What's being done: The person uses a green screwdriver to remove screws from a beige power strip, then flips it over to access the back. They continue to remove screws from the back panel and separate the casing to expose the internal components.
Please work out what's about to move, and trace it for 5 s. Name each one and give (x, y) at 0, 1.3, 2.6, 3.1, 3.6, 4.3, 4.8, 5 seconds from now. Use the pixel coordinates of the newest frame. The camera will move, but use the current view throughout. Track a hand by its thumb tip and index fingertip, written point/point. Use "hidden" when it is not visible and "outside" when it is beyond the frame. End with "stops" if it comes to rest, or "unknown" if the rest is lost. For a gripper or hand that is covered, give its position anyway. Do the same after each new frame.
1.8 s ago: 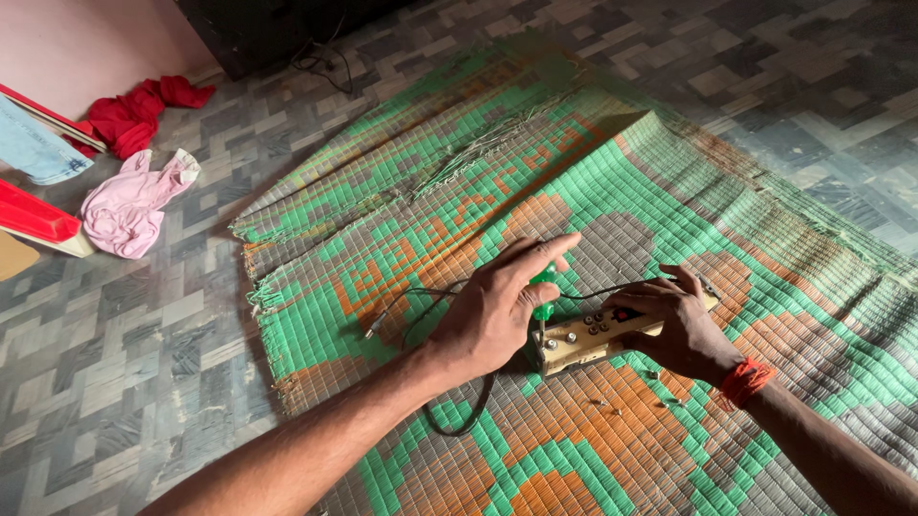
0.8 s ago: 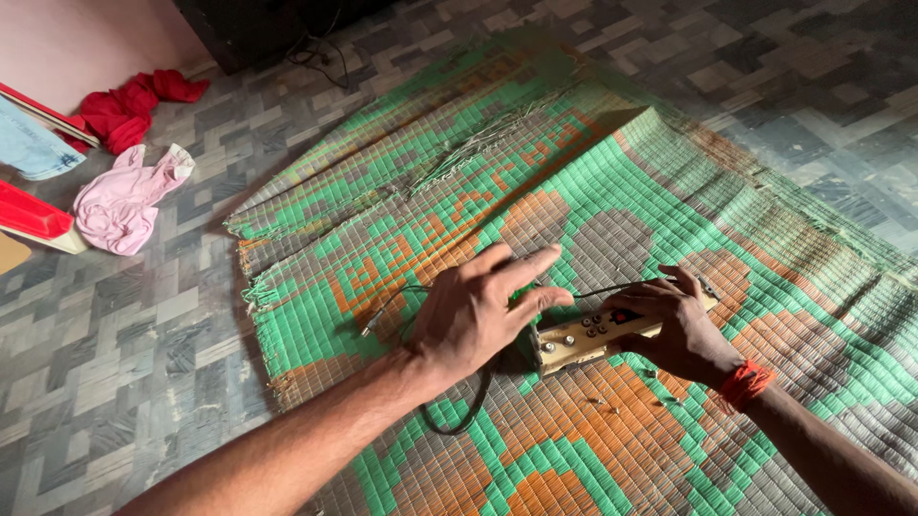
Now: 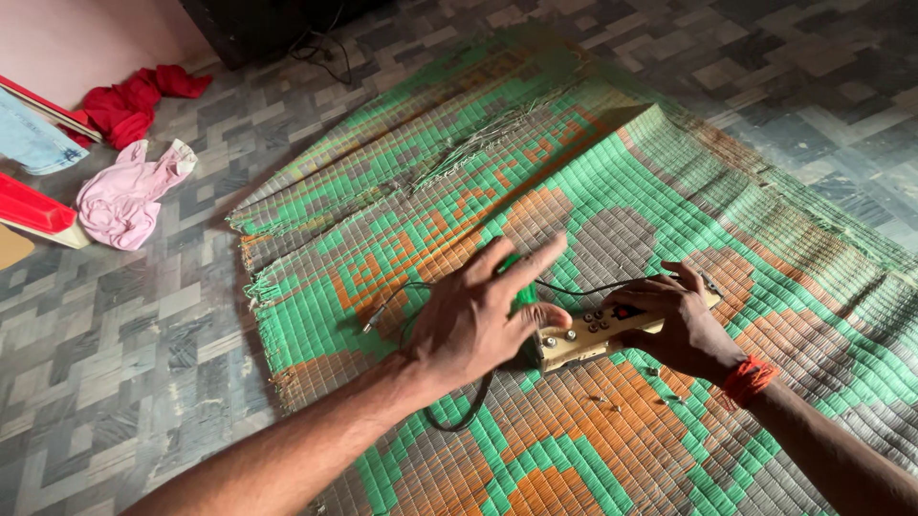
green-handled screwdriver: (525, 295) (522, 295) (529, 293) (529, 294) (528, 297) (520, 299) (532, 327) (531, 329)
left hand: (548, 316)/(550, 238) (537, 295)/(558, 219) (559, 298)/(559, 217) (553, 300)/(574, 223) (554, 317)/(545, 239) (538, 313)/(520, 314) (556, 352)/(526, 341) (553, 350)/(525, 346)

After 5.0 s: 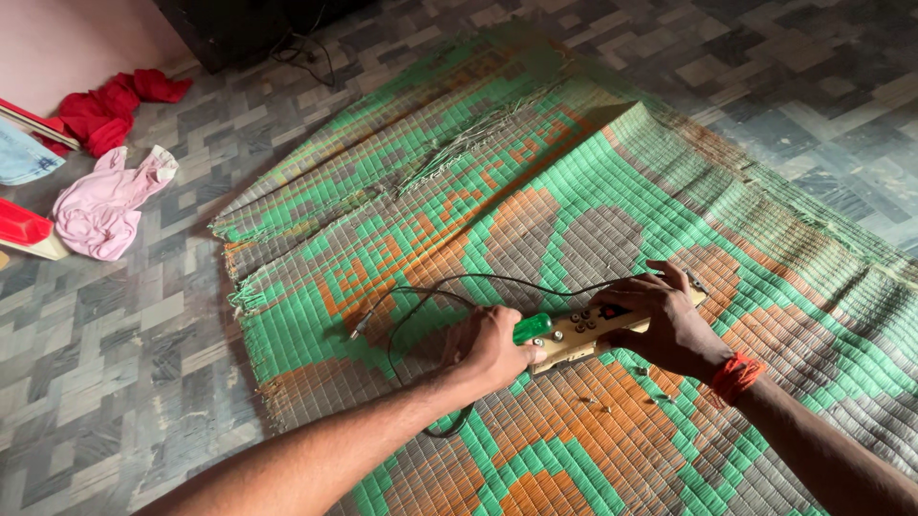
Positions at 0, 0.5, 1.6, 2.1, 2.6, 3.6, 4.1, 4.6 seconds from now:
green-handled screwdriver: (521, 333) (531, 340) (528, 344) (532, 350) (527, 359) (516, 370) (571, 334) (567, 328)
DVB set-top box with beige panel and cord: (605, 322) (605, 321) (605, 322) (601, 329) (604, 345) (596, 346) (595, 356) (596, 328)
left hand: (542, 353)/(514, 349) (546, 358)/(529, 355) (541, 371)/(520, 329) (540, 358)/(524, 339) (520, 358)/(522, 326) (512, 382)/(509, 372) (536, 327)/(581, 296) (557, 303)/(549, 291)
right hand: (599, 350)/(591, 308) (600, 349)/(591, 307) (600, 348)/(592, 306) (629, 301)/(617, 283) (654, 305)/(655, 333) (669, 330)/(655, 311) (667, 323)/(652, 333) (666, 348)/(647, 342)

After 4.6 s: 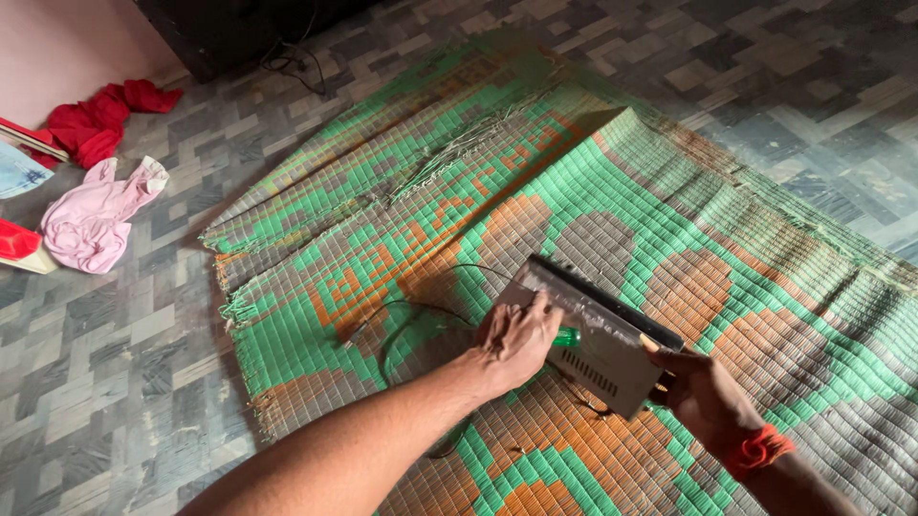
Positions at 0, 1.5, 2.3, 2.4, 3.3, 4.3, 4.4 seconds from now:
green-handled screwdriver: (561, 337) (501, 341) (469, 327) (473, 327) (506, 350) (573, 349) (575, 350)
DVB set-top box with beige panel and cord: (590, 335) (582, 341) (562, 334) (565, 335) (587, 352) (584, 339) (585, 338)
left hand: (550, 312)/(542, 299) (522, 344)/(482, 341) (496, 321)/(477, 347) (499, 323)/(479, 349) (520, 359)/(492, 355) (585, 378)/(569, 298) (584, 379)/(566, 300)
right hand: (660, 354)/(641, 348) (564, 372)/(549, 370) (664, 317)/(628, 339) (656, 315)/(632, 338) (674, 334)/(661, 350) (654, 334)/(639, 337) (656, 334)/(638, 333)

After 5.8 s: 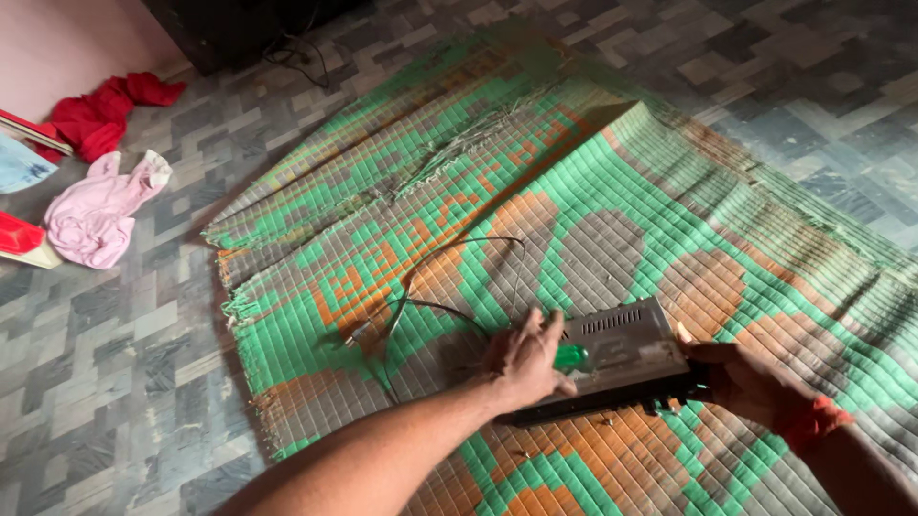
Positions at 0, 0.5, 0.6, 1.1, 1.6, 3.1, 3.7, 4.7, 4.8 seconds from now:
green-handled screwdriver: (562, 357) (505, 359) (505, 357) (542, 346) (629, 382) (644, 462) stops
DVB set-top box with beige panel and cord: (592, 361) (594, 365) (594, 365) (598, 367) (587, 358) (591, 361) (585, 373) (574, 377) (571, 377)
left hand: (573, 391)/(549, 309) (542, 375)/(497, 368) (550, 367)/(485, 347) (576, 379)/(518, 316) (643, 414)/(613, 319) (629, 323)/(672, 296) (650, 317)/(632, 331) (622, 365)/(639, 331) (626, 355)/(644, 327)
right hand: (692, 343)/(666, 354) (691, 343)/(668, 346) (691, 341)/(665, 349) (690, 340)/(670, 353) (686, 350)/(663, 341) (661, 348)/(654, 315) (641, 362)/(627, 346) (643, 365)/(633, 353) (639, 369)/(632, 358)

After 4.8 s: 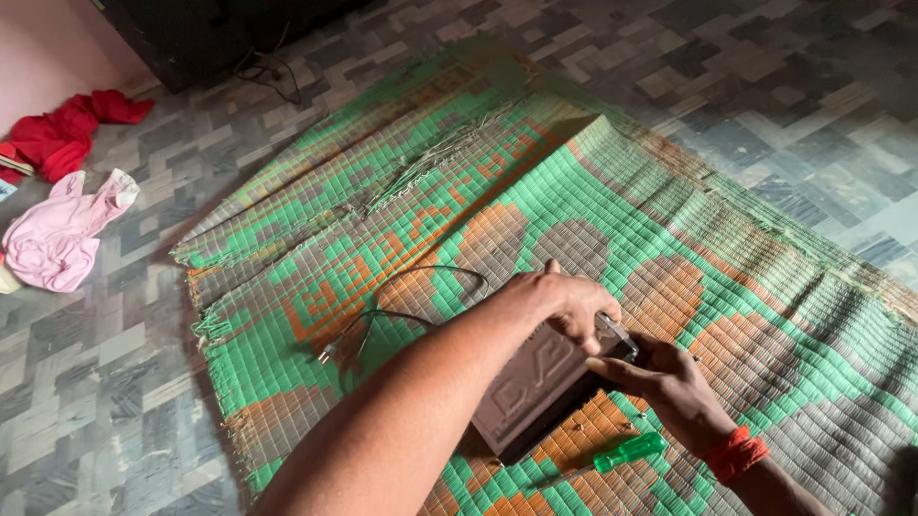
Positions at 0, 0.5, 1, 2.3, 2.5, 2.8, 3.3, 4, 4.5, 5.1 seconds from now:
DVB set-top box with beige panel and cord: (542, 380) (543, 380) (538, 377) (585, 362) (585, 357) (565, 337) (552, 333) (561, 341) (577, 338) (578, 336)
left hand: (594, 357)/(610, 329) (616, 340)/(594, 335) (604, 336)/(606, 320) (573, 447)/(557, 342) (556, 469)/(552, 350) (538, 370)/(549, 322) (522, 350)/(521, 310) (572, 325)/(560, 310) (581, 308)/(572, 311) (575, 313)/(570, 325)
right hand: (603, 368)/(598, 358) (596, 370)/(615, 370) (599, 366)/(600, 353) (650, 339)/(630, 348) (639, 333)/(626, 349) (634, 307)/(618, 322) (600, 337)/(605, 305) (613, 339)/(614, 306) (611, 336)/(615, 315) (610, 345)/(613, 323)

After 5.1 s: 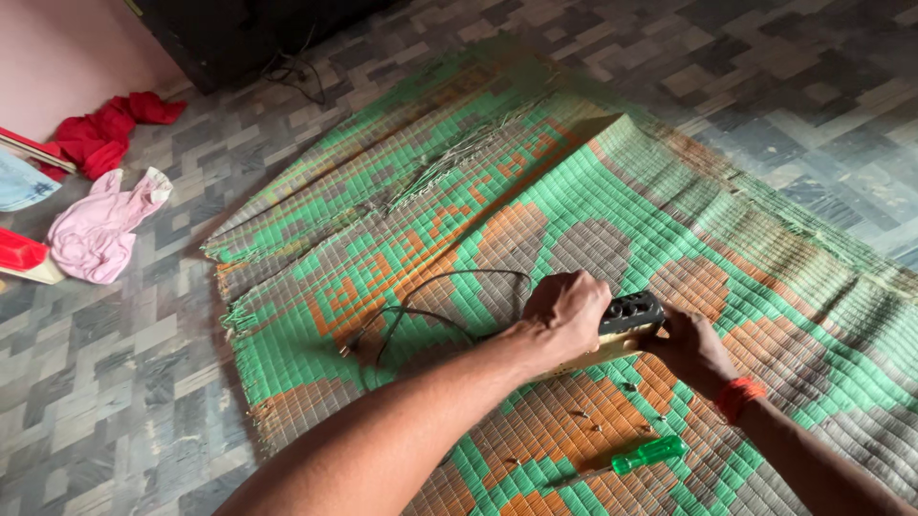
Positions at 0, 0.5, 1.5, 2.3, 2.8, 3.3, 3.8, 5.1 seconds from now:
DVB set-top box with beige panel and cord: (600, 334) (582, 342) (575, 342) (582, 341) (591, 366) (582, 378) (593, 377) (582, 366)
left hand: (597, 310)/(592, 322) (538, 365)/(537, 332) (532, 377)/(504, 332) (501, 362)/(502, 344) (503, 402)/(497, 364) (487, 355)/(499, 381) (503, 387)/(501, 380) (522, 365)/(492, 359)
right hand: (632, 344)/(636, 322) (636, 349)/(640, 328) (632, 344)/(652, 333) (654, 340)/(648, 321) (664, 329)/(642, 340) (670, 362)/(650, 357) (692, 361)/(672, 366) (635, 361)/(657, 339)

